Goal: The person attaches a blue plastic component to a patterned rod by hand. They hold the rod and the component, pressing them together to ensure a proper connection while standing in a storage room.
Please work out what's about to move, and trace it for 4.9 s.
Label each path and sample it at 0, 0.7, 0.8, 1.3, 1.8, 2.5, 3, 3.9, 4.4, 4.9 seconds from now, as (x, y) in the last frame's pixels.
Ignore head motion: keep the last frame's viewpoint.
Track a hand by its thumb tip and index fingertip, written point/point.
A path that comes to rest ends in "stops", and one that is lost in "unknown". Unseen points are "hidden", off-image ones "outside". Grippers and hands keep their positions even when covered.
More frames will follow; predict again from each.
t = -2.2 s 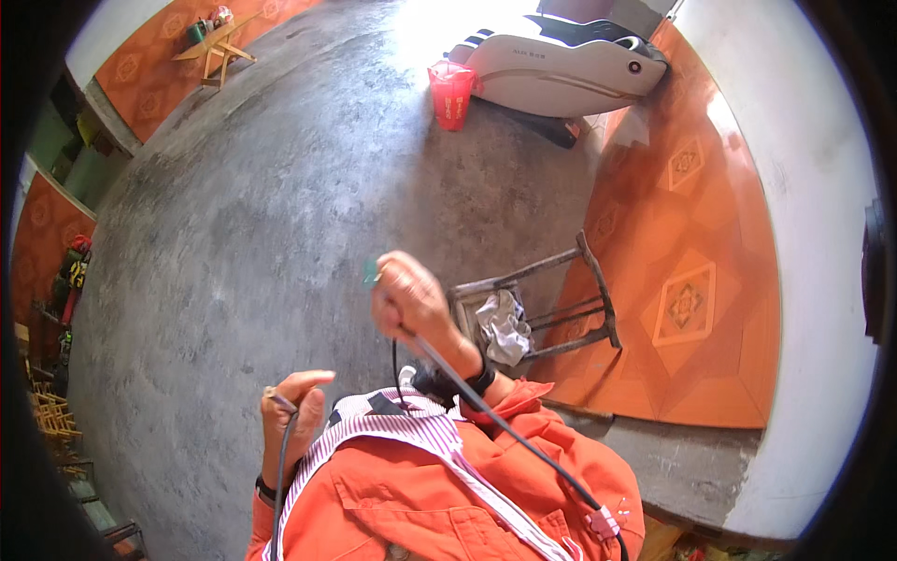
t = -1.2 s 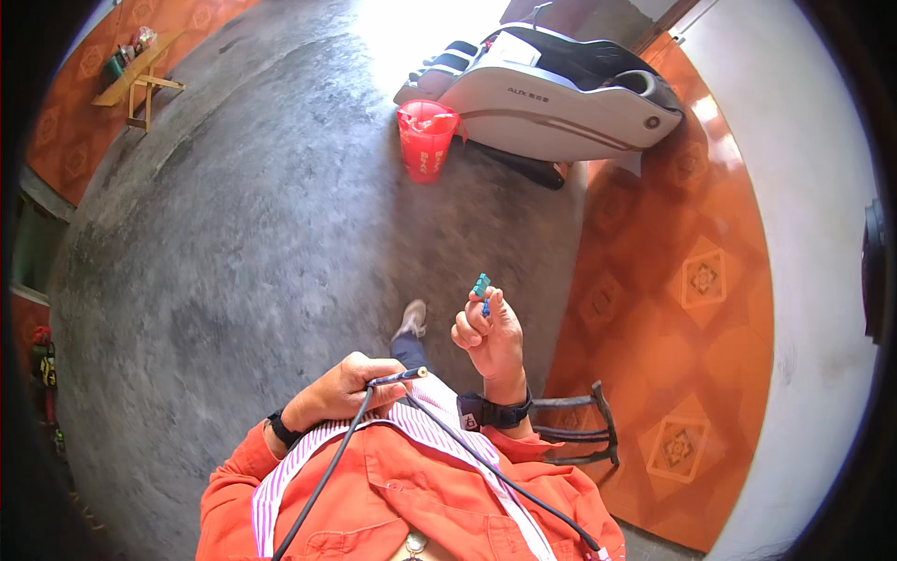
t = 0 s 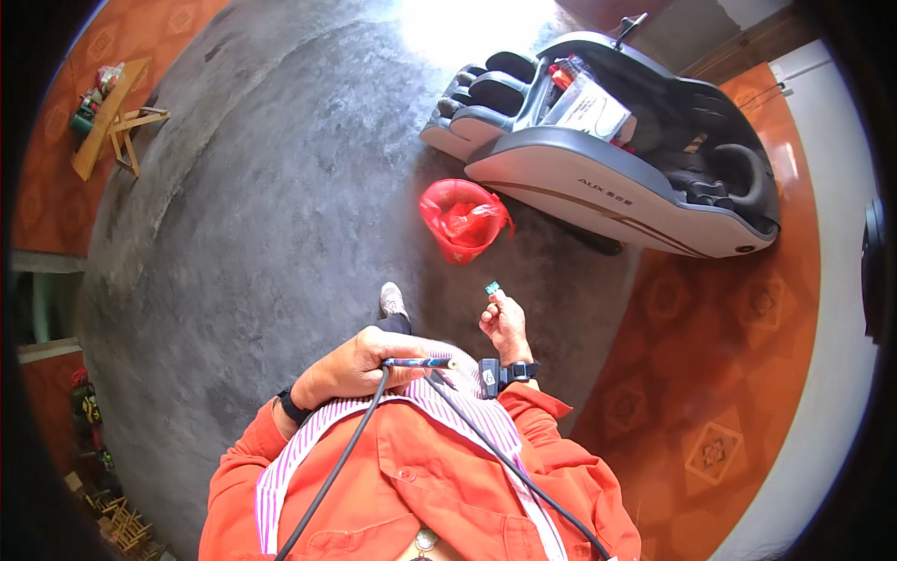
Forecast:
patterned pencil-like rod: (418, 363) (369, 221) (377, 208) (390, 179) (398, 179) (407, 167) (221, 136) (194, 216) (134, 468) (267, 364)
small teal plastic sharpener: (492, 289) (454, 219) (458, 210) (461, 204) (466, 197) hidden hidden hidden hidden hidden
left hand: (425, 372)/(427, 374) (395, 223)/(394, 240) (402, 209)/(401, 226) (417, 181)/(418, 197) (426, 180)/(425, 195) (420, 166)/(424, 177) (281, 147)/(293, 153) (264, 227)/(258, 232) (127, 421)/(140, 401) (290, 351)/(292, 350)
right hand: (497, 290)/(491, 298) (460, 219)/(458, 227) (462, 210)/(460, 218) (466, 205)/(464, 212) (470, 197)/(468, 206) (440, 151)/(431, 156) (384, 53)/(396, 79) (328, 339)/(284, 369) (342, 347)/(303, 379) (372, 347)/(338, 390)

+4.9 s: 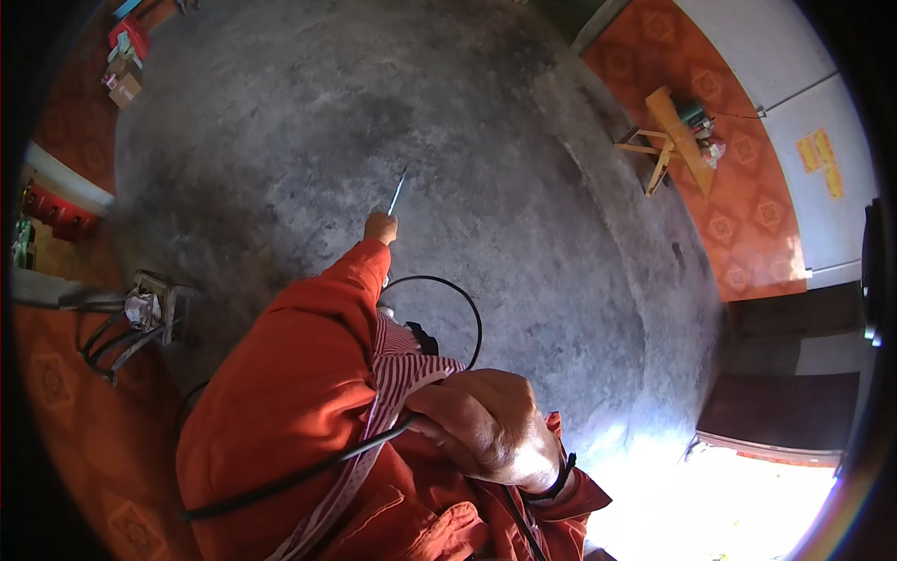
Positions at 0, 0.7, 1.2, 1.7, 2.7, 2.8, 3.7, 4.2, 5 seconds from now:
patterned pencil-like rod: (397, 194) (361, 125) (255, 320) (264, 372) (327, 417) (322, 422) (117, 393) (65, 373) (77, 206)
blue binder clip: hidden hidden hidden hidden hidden hidden (175, 326) (84, 285) (117, 111)
left hand: (395, 222)/(395, 223) (425, 275)/(430, 262) (460, 404)/(467, 400) (447, 429)/(466, 428) (414, 425)/(433, 435) (421, 441)/(440, 448) (137, 350)/(165, 346) (76, 298)/(83, 277) (111, 121)/(122, 117)
right hand: (427, 422)/(412, 390) (478, 402)/(492, 378) (459, 394)/(481, 381) (461, 403)/(488, 388) (470, 443)/(444, 392) (459, 447)/(428, 405) (202, 346)/(162, 320) (91, 295)/(76, 287) (125, 106)/(117, 97)

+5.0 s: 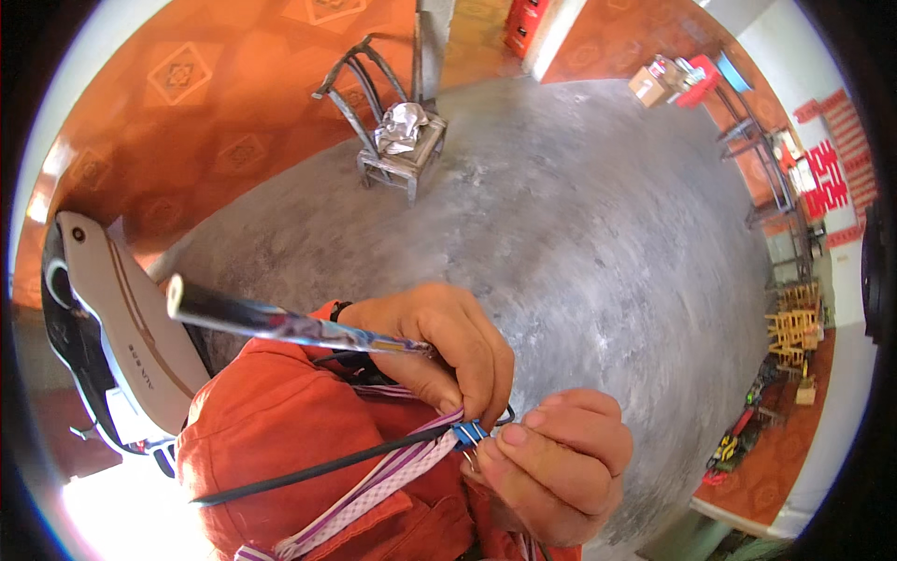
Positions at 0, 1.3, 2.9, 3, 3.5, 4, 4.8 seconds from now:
patterned pencil-like rod: (301, 328) (493, 9) (493, 35) (490, 32) outside outside outside
blue binder clip: (469, 433) (547, 24) (461, 242) stops
left hand: (455, 416)/(466, 421) (548, 25)/(546, 33) (497, 42)/(499, 51) (495, 39)/(498, 47) outside outside outside
right hand: (466, 457)/(480, 464) (558, 33)/(543, 16) (602, 141)/(605, 144) (602, 131)/(605, 134) (553, 16)/(552, 18) outside outside

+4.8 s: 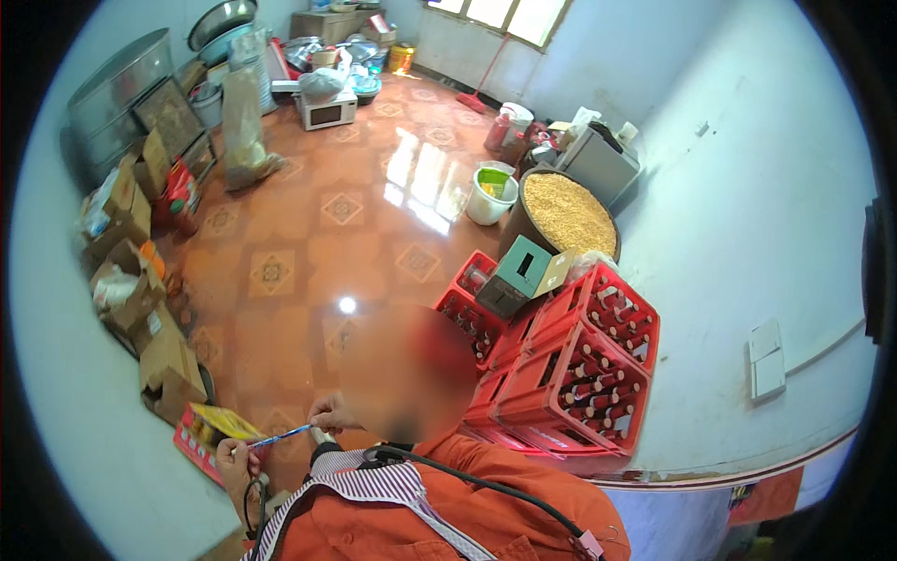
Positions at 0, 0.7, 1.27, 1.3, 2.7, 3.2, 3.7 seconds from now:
patterned pencil-like rod: (278, 438) (323, 238) (380, 144) (381, 143) (514, 91) (553, 104) (579, 115)
left hand: (240, 440)/(240, 444) (312, 226)/(312, 228) (365, 148)/(367, 154) (367, 145)/(368, 151) (505, 89)/(504, 91) (545, 102)/(544, 105) (570, 112)/(568, 115)
right hand: (315, 419)/(319, 425) (367, 250)/(364, 260) (397, 139)/(395, 143) (397, 136)/(395, 139) (541, 121)/(539, 124) (555, 99)/(552, 101) (583, 112)/(579, 113)

